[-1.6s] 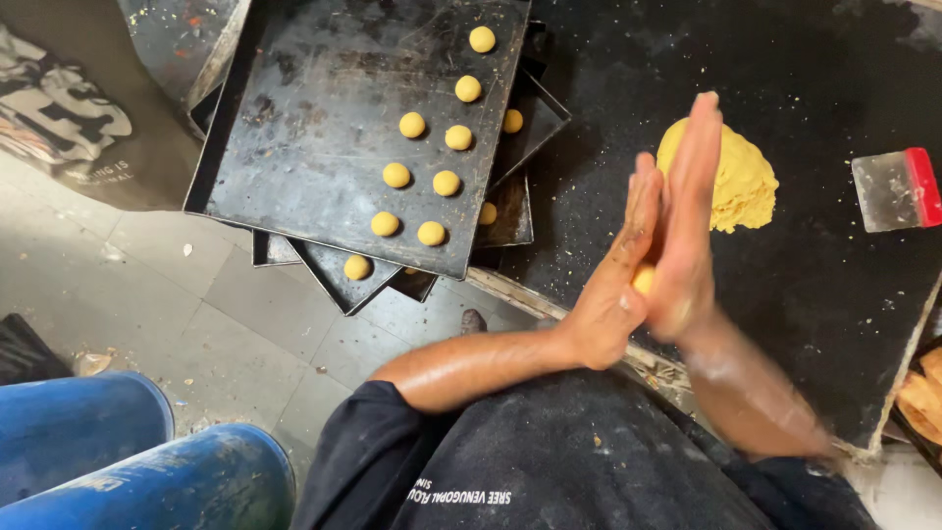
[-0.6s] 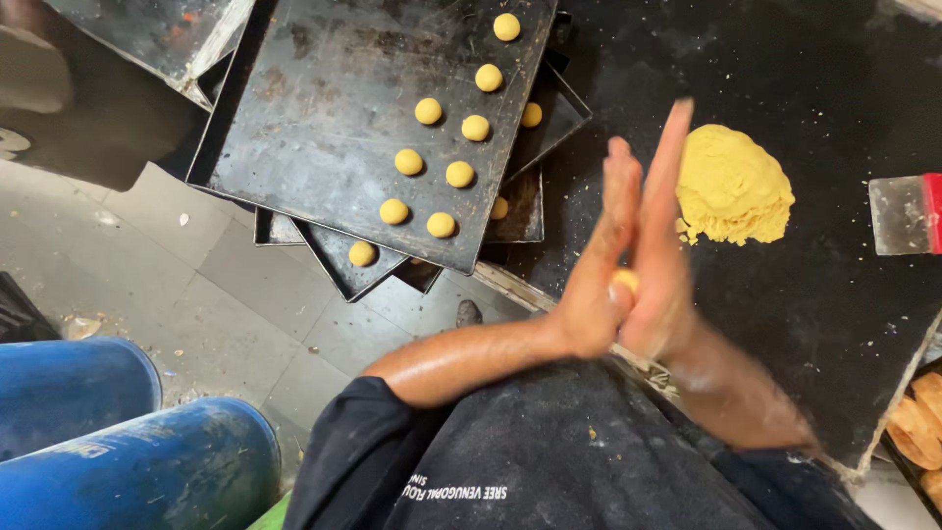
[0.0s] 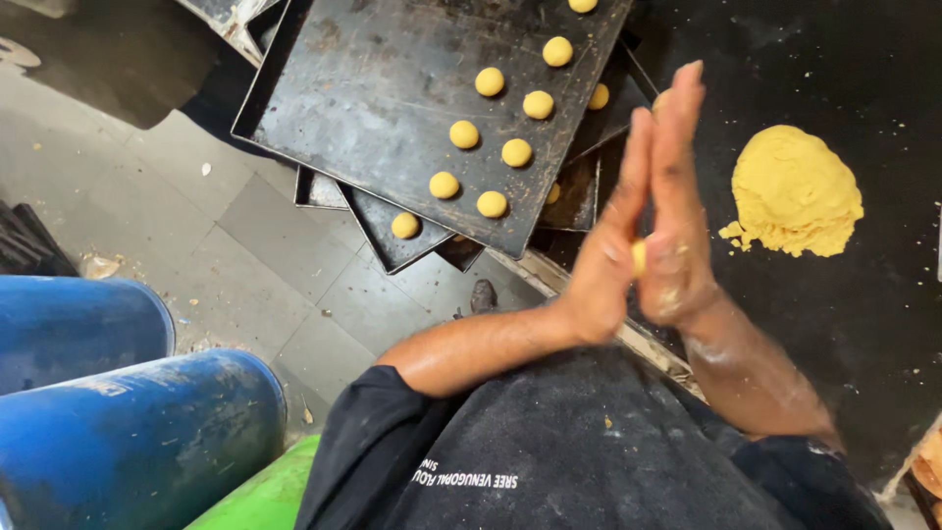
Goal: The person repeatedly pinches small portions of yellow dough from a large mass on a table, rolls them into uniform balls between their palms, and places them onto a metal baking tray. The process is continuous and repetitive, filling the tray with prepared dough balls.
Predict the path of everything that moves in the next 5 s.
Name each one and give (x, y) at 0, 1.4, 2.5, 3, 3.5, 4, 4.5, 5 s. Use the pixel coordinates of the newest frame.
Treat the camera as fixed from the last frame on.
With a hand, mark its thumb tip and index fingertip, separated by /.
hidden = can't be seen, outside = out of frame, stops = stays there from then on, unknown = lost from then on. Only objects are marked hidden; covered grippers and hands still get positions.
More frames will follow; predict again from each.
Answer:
small yellow dough ball: (639, 258) (402, 153) stops
small yellow dough ball: hidden hidden hidden (791, 247) (751, 230) (755, 232) (761, 226) (716, 250)
left hand: (615, 238)/(625, 139) (349, 196)/(387, 167) (685, 256)/(697, 249) (692, 232)/(706, 232) (749, 218)/(757, 205) (740, 180)/(774, 179) (753, 259)/(787, 173) (715, 197)/(737, 194)
right hand: (638, 269)/(647, 121) (474, 168)/(465, 122) (792, 240)/(833, 224) (794, 254)/(800, 235) (777, 226)/(774, 199) (805, 216)/(813, 144) (769, 257)/(768, 158) (772, 224)/(793, 143)

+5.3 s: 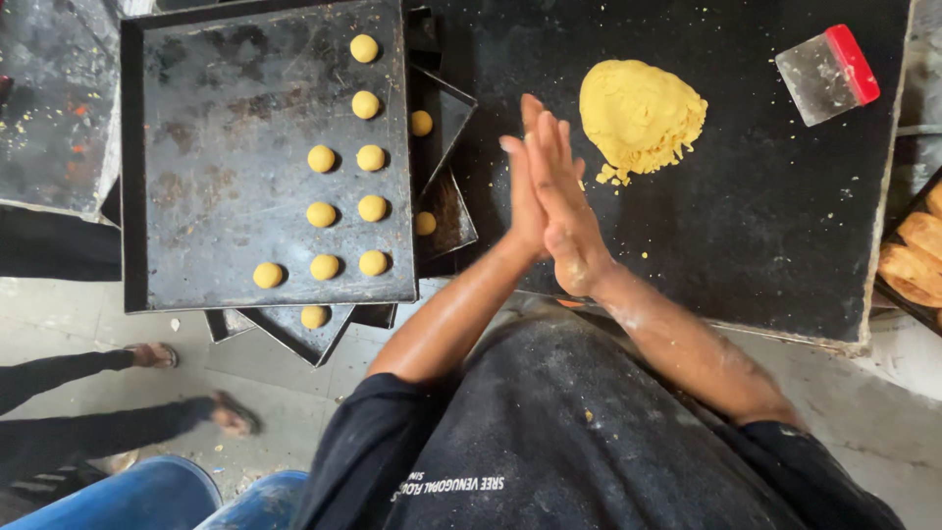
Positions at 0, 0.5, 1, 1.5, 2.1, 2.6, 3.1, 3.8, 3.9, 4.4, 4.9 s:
small yellow dough ball: (549, 218) (574, 198) (557, 209) (601, 258) (583, 271) (545, 272) (523, 257) (505, 263) (489, 264) (509, 254) (503, 267)
left hand: (504, 150)/(528, 110) (562, 162)/(587, 181) (575, 178)/(583, 198) (611, 225)/(585, 145) (545, 224)/(532, 135) (467, 292)/(460, 160) (480, 225)/(444, 133) (409, 290)/(408, 175) (401, 344)/(396, 201) (445, 313)/(422, 192) (434, 282)/(392, 194)
right hand: (562, 226)/(541, 146) (587, 217)/(585, 195) (629, 185)/(626, 178) (653, 233)/(598, 131) (641, 333)/(633, 170) (520, 279)/(548, 119) (478, 308)/(452, 157) (462, 320)/(432, 165) (446, 296)/(415, 144) (457, 268)/(439, 121) (437, 279)/(413, 154)

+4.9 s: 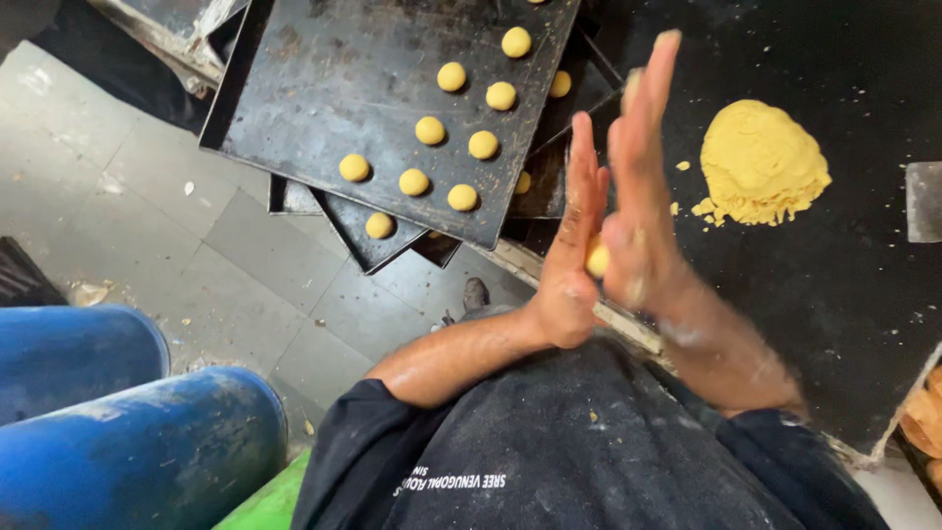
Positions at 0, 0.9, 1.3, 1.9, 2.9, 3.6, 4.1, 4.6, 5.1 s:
small yellow dough ball: (598, 259) (544, 235) (414, 125) (375, 137) stops
small yellow dough ball: hidden hidden hidden hidden (879, 161) (701, 215) (689, 187) (655, 211) (765, 216)
left hand: (583, 240)/(562, 142) (433, 207)/(473, 130) (281, 258)/(297, 196) (472, 188)/(505, 163) (722, 208)/(743, 215) (687, 179)/(714, 192) (690, 136)/(690, 173) (657, 175)/(676, 184) (765, 173)/(782, 177)
right hand: (604, 237)/(635, 107) (536, 257)/(508, 221) (383, 147)/(356, 111) (659, 103)/(659, 85) (874, 162)/(879, 146) (722, 241)/(733, 200) (764, 209)/(758, 189) (733, 198)/(725, 190) (812, 173)/(802, 148)

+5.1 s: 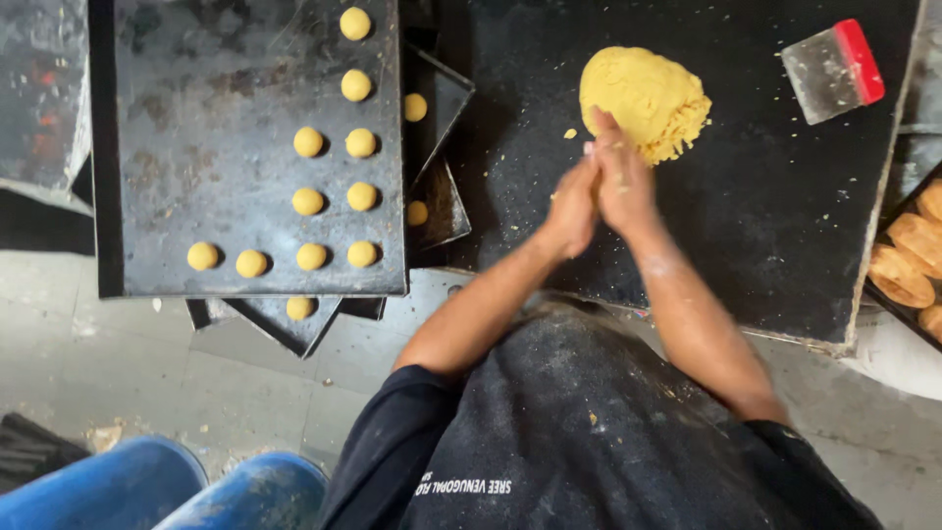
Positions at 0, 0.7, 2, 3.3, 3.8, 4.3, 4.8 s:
small yellow dough ball: (596, 188) (585, 203) (554, 201) (560, 240) (550, 261) (564, 265) (521, 319)
left hand: (580, 146)/(607, 136) (559, 143)/(585, 116) (552, 164)/(562, 176) (530, 205)/(535, 121) (501, 208)/(532, 114) (539, 286)/(522, 136) (499, 291)/(462, 165)
right hand: (609, 139)/(598, 113) (591, 172)/(588, 109) (564, 208)/(560, 201) (568, 217)/(557, 105) (520, 213)/(588, 92) (588, 186)/(578, 93) (520, 351)/(514, 203)

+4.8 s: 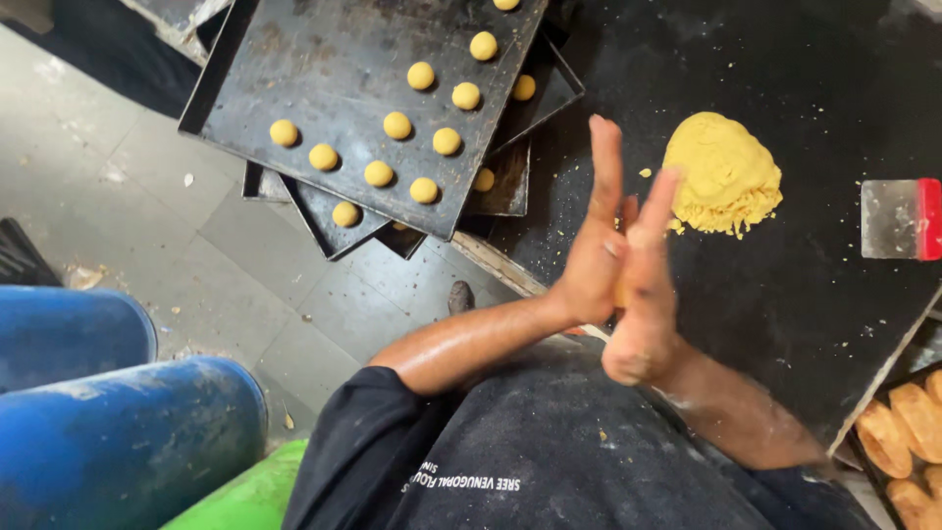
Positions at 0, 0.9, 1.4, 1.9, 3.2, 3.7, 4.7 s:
small yellow dough ball: (621, 289) (516, 259) (477, 285) (483, 274) (484, 230) (452, 236) (366, 111)
left hand: (618, 254)/(617, 143) (472, 233)/(486, 149) (397, 300)/(441, 144) (411, 201)/(460, 116) (373, 249)/(382, 132) (300, 202)/(341, 113) (170, 239)/(216, 179)
right hand: (616, 312)/(680, 180) (455, 274)/(479, 123) (385, 372)/(415, 216) (410, 276)/(502, 120) (405, 208)/(424, 61) (334, 240)/(331, 120) (301, 123)/(248, 81)

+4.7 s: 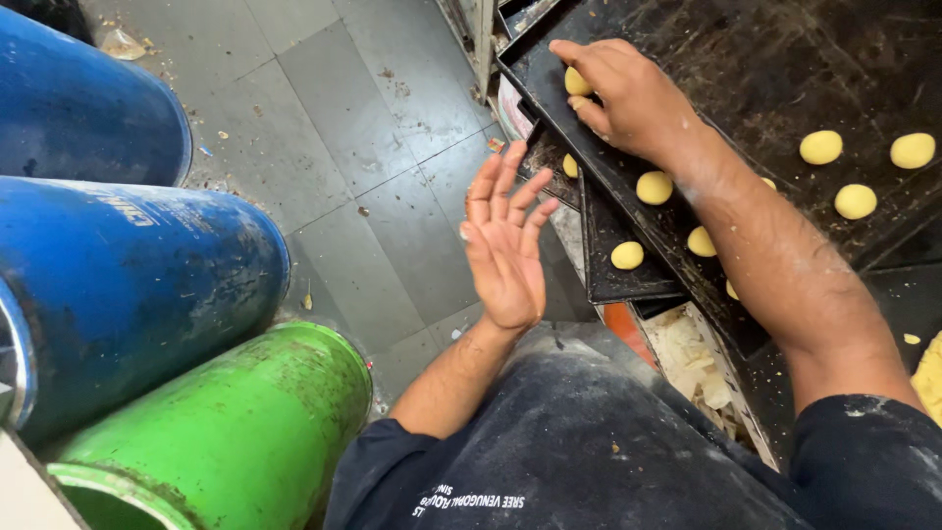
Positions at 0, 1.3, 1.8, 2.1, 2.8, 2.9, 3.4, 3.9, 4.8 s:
small yellow dough ball: (578, 81) (554, 82) stops
left hand: (461, 223)/(495, 154) (898, 366)/(912, 383) (900, 367)/(917, 381) (888, 366)/(902, 381) (906, 364)/(914, 382) (913, 371)/(919, 389) unknown
right hand: (574, 104)/(553, 41) (845, 389)/(858, 371) (910, 384)/(915, 371) (894, 366)/(888, 350) (828, 432)/(837, 410) (837, 439)/(848, 423) outside outside outside

